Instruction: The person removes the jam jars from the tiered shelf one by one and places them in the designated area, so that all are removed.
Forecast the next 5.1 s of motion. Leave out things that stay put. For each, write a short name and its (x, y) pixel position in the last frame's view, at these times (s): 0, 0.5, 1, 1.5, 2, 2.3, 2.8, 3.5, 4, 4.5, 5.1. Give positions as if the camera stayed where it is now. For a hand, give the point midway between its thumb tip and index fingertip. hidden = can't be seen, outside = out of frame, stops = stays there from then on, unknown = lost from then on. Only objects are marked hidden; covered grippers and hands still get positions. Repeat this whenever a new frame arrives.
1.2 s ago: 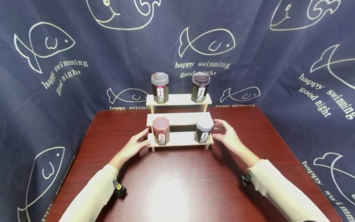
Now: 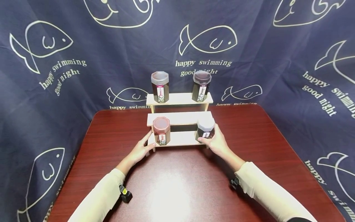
dark jam jar with pale blue-white lid: (205, 130) (206, 129) (213, 127) (222, 125) (228, 122) (228, 119) (224, 118) stops
right hand: (207, 132) (208, 131) (215, 129) (225, 128) (231, 123) (231, 120) (228, 119) (231, 115) (227, 108) (197, 125) (169, 133)

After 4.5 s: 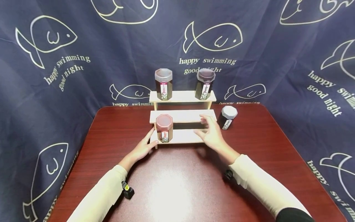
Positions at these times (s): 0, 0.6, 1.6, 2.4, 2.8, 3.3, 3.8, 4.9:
red jam jar with pink lid: (164, 128) (164, 128) (167, 127) (201, 124) (222, 119) (249, 114) (253, 112) (254, 114)
right hand: (200, 123) (172, 130) (168, 129) (202, 125) (223, 121) (250, 115) (256, 113) (263, 103)

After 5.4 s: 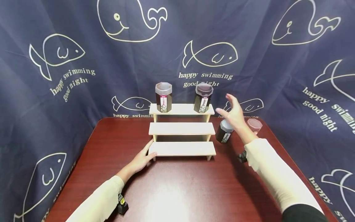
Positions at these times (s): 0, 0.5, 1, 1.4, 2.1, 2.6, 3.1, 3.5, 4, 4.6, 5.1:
dark jam jar with purple lid: (202, 98) (203, 98) (203, 97) (203, 97) (216, 104) (233, 122) (241, 136) (238, 145) (235, 148) (235, 149) (234, 151)
right hand: (227, 101) (210, 97) (205, 99) (205, 99) (218, 107) (235, 125) (242, 139) (239, 146) (238, 150) (238, 151) (242, 144)

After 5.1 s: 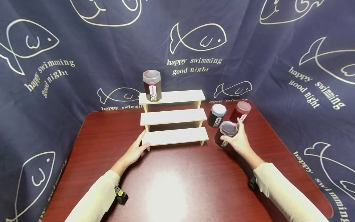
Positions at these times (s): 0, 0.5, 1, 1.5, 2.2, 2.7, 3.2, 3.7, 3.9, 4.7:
dark jam jar with grey lid and magenta label: (153, 86) (153, 86) (153, 86) (152, 84) (157, 87) (182, 92) (224, 103) (252, 113) (255, 119) (250, 130)
right hand: (233, 127) (196, 95) (159, 85) (155, 83) (159, 86) (183, 93) (225, 103) (254, 113) (258, 119) (253, 131)

